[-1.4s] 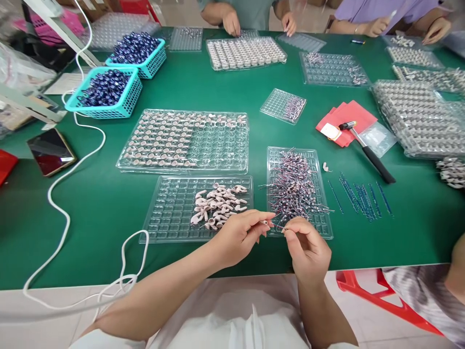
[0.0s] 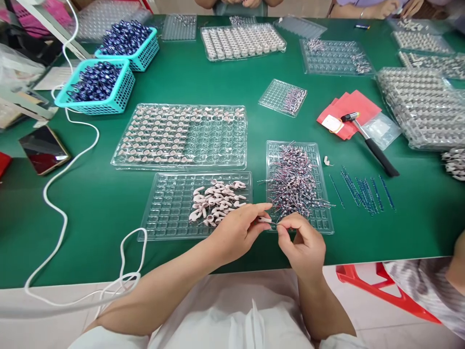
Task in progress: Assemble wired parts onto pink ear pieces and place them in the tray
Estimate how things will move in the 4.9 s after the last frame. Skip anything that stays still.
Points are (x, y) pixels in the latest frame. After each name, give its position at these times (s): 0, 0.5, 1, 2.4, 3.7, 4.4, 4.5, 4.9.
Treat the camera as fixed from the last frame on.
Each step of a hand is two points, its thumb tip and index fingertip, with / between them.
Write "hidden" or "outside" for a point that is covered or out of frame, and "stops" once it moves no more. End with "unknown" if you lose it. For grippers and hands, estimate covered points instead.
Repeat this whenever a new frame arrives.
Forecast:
pink ear piece: (264, 220) (266, 222) (267, 222) (271, 224) (275, 222) (266, 222) (250, 207) hidden
left hand: (266, 221)/(274, 211) (268, 222)/(269, 223) (269, 222)/(270, 220) (273, 232)/(274, 226) (272, 228)/(274, 221) (262, 222)/(264, 220) (244, 207)/(246, 206) (202, 184)/(199, 181)
right hand: (281, 227)/(280, 232) (279, 226)/(277, 232) (278, 225)/(276, 232) (278, 230)/(275, 225) (285, 224)/(284, 231) (273, 231)/(271, 228) stops

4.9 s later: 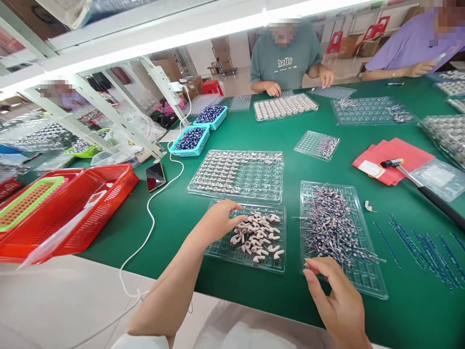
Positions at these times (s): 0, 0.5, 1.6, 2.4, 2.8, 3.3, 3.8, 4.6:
pink ear piece: hidden hidden hidden hidden (289, 259) (284, 251) (286, 253) (289, 257)
small part with thin wires: hidden hidden hidden (319, 254) (307, 267) (304, 263) (306, 266) (311, 268)
left hand: (245, 212)/(242, 209) (253, 157)/(250, 153) (296, 242)/(302, 243) (301, 259)/(303, 255) (305, 266)/(303, 274) (304, 261)/(300, 271) (308, 265)/(300, 272) (308, 260)/(303, 274)
right hand: (308, 273)/(306, 266) (307, 269)/(304, 265) (324, 260)/(316, 256) (322, 260)/(319, 262) (311, 272)/(308, 272) (311, 274)/(304, 266) (314, 273)/(307, 269) (321, 276)/(316, 272)

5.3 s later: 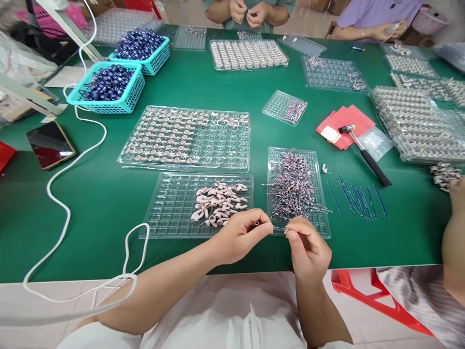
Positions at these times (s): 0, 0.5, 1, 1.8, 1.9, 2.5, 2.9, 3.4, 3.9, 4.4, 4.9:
pink ear piece: (256, 224) (266, 221) (266, 221) (267, 222) (266, 222) (267, 224) (268, 225) (272, 224) (274, 227) stops
small part with thin wires: (280, 229) (283, 225) (278, 226) (274, 225) (272, 224) hidden hidden hidden hidden hidden hidden
left hand: (272, 225)/(269, 236) (266, 224)/(279, 220) (268, 224)/(277, 215) (268, 224)/(279, 210) (266, 224)/(278, 207) (262, 224)/(279, 206) (267, 226)/(279, 208) (270, 228)/(276, 222) (272, 230)/(278, 226) stops
right hand: (290, 232)/(288, 231) (290, 230)/(290, 226) (285, 232)/(283, 229) (278, 231)/(274, 225) (277, 230)/(272, 224) (273, 231)/(266, 222) (274, 230)/(268, 225) (281, 232)/(280, 225) (282, 233)/(281, 229) stops

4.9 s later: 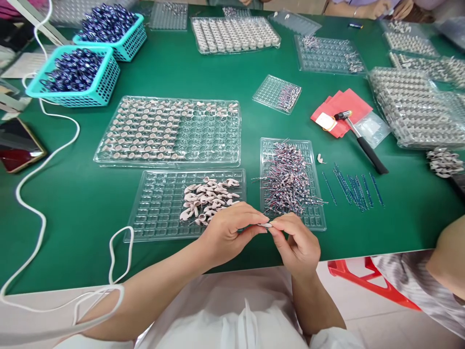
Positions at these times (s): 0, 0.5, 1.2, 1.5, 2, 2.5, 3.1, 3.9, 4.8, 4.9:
pink ear piece: (266, 225) (267, 226) (267, 230) (266, 231) (266, 229) (265, 226) (216, 193) hidden hidden hidden
pink ear piece: hidden hidden hidden hidden hidden hidden hidden hidden (194, 110) (205, 131)
left hand: (263, 228)/(271, 224) (265, 229)/(271, 226) (269, 234)/(276, 230) (269, 234)/(275, 232) (268, 232)/(275, 232) (269, 231)/(273, 227) (217, 205)/(220, 196) (189, 112)/(183, 107) (202, 115)/(201, 117) (220, 135)/(218, 136)
right hand: (273, 231)/(271, 227) (274, 231)/(272, 229) (273, 234)/(270, 231) (273, 236)/(270, 232) (273, 235)/(271, 231) (273, 232)/(270, 226) (278, 230)/(274, 222) (272, 231)/(267, 225) (279, 215)/(270, 213) (273, 213)/(264, 213)

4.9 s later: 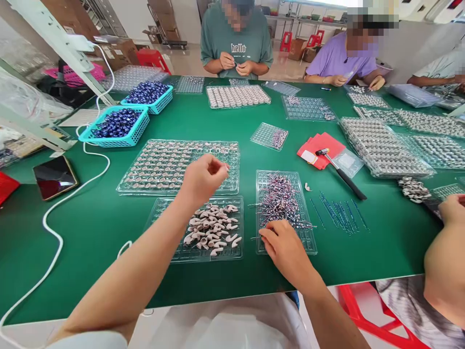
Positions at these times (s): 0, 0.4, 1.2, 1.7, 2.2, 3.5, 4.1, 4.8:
pink ear piece: (213, 168) (239, 233) hidden hidden (241, 240) hidden hidden hidden
small part with thin wires: hidden (257, 236) (261, 238) (260, 238) (261, 243) (262, 249) stops
left hand: (223, 170)/(222, 171) (238, 240)/(249, 233) (262, 244)/(267, 235) (256, 237)/(258, 243) (259, 241)/(262, 246) (262, 248)/(258, 253) stops
right hand: (267, 236)/(259, 237) (266, 236)/(261, 239) (267, 246)/(260, 243) (267, 243)/(260, 240) (267, 248)/(261, 244) (267, 253)/(263, 252) (271, 253)/(266, 252) (275, 253)/(270, 252)

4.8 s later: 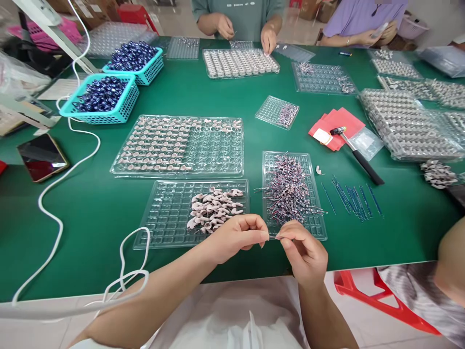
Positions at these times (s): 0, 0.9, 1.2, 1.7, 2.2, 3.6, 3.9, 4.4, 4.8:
pink ear piece: hidden (261, 225) (264, 223) (267, 225) (266, 223) (270, 228) stops
left hand: (272, 236)/(263, 240) (266, 224)/(272, 215) (268, 221)/(269, 222) (270, 226)/(271, 222) (270, 225)/(270, 224) (270, 231)/(274, 227) stops
right hand: (285, 240)/(280, 240) (292, 234)/(290, 235) (289, 234)/(286, 234) (287, 233)/(285, 234) (285, 234)/(284, 233) (280, 234)/(278, 235) (279, 233)/(277, 234) (278, 236)/(275, 229) (278, 238)/(280, 228)

